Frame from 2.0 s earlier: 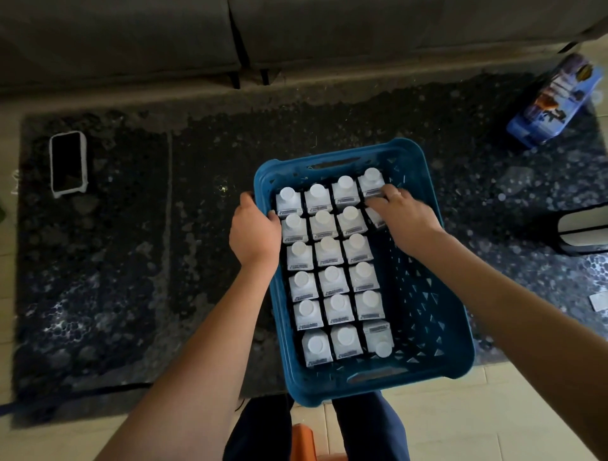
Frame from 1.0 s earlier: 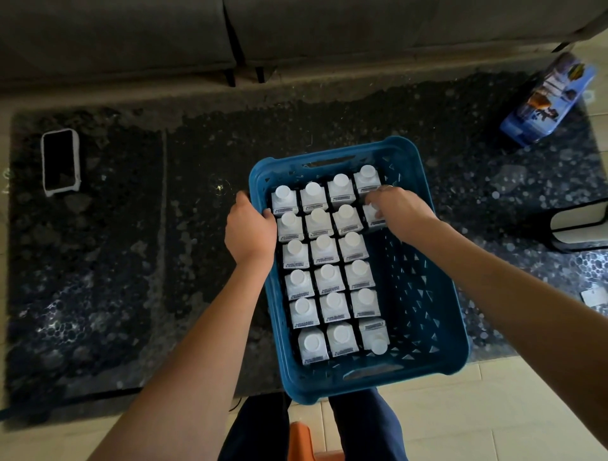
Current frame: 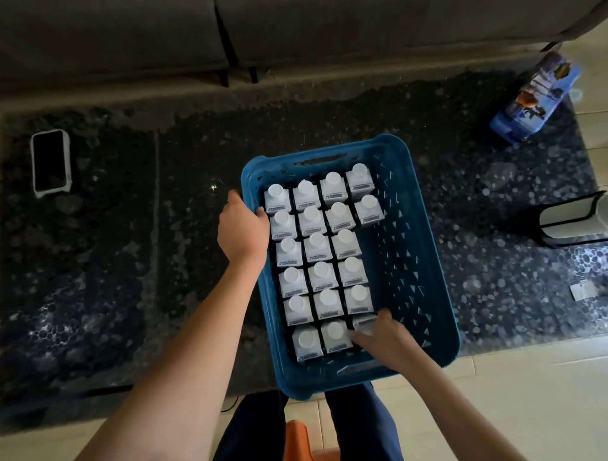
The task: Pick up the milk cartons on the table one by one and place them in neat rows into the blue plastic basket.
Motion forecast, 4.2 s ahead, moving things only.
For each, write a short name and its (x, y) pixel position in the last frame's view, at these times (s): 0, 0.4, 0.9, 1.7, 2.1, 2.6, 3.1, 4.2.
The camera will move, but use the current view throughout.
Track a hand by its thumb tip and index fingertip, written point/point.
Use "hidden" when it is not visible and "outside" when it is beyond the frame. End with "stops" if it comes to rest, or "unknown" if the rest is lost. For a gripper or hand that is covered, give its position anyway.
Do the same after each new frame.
small white milk carton: (366, 326) (364, 329) (364, 327) (393, 271) (375, 229) (374, 234) (375, 247) (372, 238)
right hand: (348, 331)/(377, 322) (346, 327)/(364, 319) (345, 340)/(365, 317) (387, 280)/(404, 266) (363, 234)/(380, 227) (361, 235)/(382, 233) (394, 237)/(400, 227) (368, 228)/(388, 214)

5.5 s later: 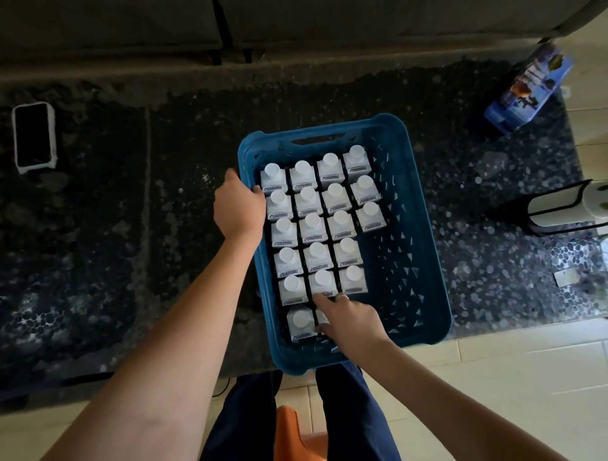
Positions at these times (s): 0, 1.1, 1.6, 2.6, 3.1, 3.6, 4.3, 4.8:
small white milk carton: (327, 318) (375, 246) stops
small white milk carton: (301, 323) (301, 323) (301, 323) (301, 323) (301, 323) (302, 326) (397, 291) (383, 276)
left hand: (252, 183)/(242, 181) (252, 183)/(244, 181) (253, 182)/(242, 180) (252, 182)/(242, 181) (252, 182)/(242, 181) (270, 268)/(247, 242) (384, 302)/(381, 259) (344, 306)/(352, 267)
right hand: (318, 319)/(316, 295) (381, 240)/(377, 228) (375, 244)/(372, 231) (362, 219)/(379, 206) (365, 182)/(366, 165) (317, 336)/(293, 313) (399, 286)/(380, 260) (402, 273)/(381, 244)

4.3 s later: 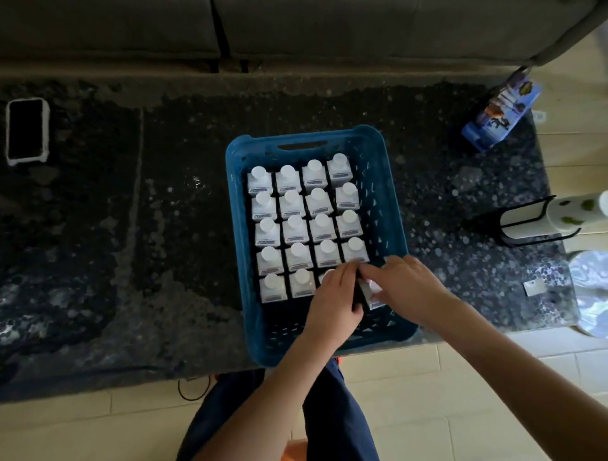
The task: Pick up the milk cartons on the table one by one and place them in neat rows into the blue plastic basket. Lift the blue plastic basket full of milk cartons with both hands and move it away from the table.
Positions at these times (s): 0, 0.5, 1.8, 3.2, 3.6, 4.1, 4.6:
small white milk carton: (372, 292) (361, 278) stops
left hand: (359, 302)/(358, 261) (323, 306)/(331, 268) (300, 267)/(290, 258) (278, 215)/(261, 190) (268, 191)/(248, 176) (273, 196)/(249, 175) (254, 183)/(262, 150)
right hand: (374, 286)/(356, 261) (378, 275)/(359, 247) (338, 195)/(339, 184) (312, 190)/(310, 177) (290, 175)/(279, 159) (295, 173)/(280, 157) (371, 306)/(396, 296)

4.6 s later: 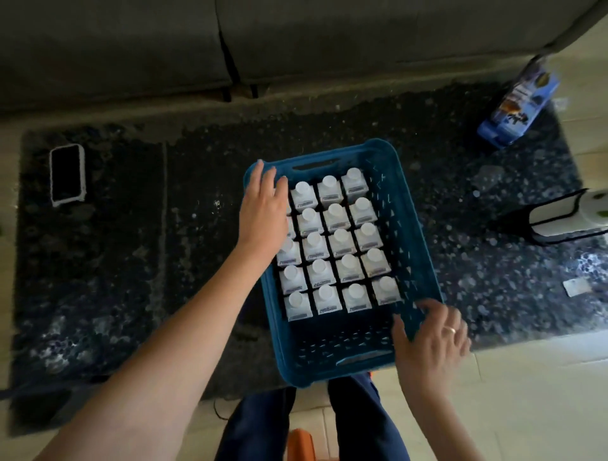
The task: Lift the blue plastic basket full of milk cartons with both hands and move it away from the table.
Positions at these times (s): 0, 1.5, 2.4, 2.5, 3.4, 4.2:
blue plastic basket: (346, 261) (361, 287) outside outside outside outside
small white milk carton: hidden (358, 220) outside outside outside outside
small white milk carton: (368, 237) (372, 240) outside outside outside outside
small white milk carton: (375, 262) (389, 261) outside outside outside outside
small white milk carton: (386, 290) (412, 281) outside outside outside outside
left hand: (271, 205)/(276, 173) (305, 192)/(284, 203) (600, 239)/(529, 235) outside/(591, 231) outside outside
right hand: (397, 319)/(422, 308) (453, 326)/(441, 349) outside outside outside outside

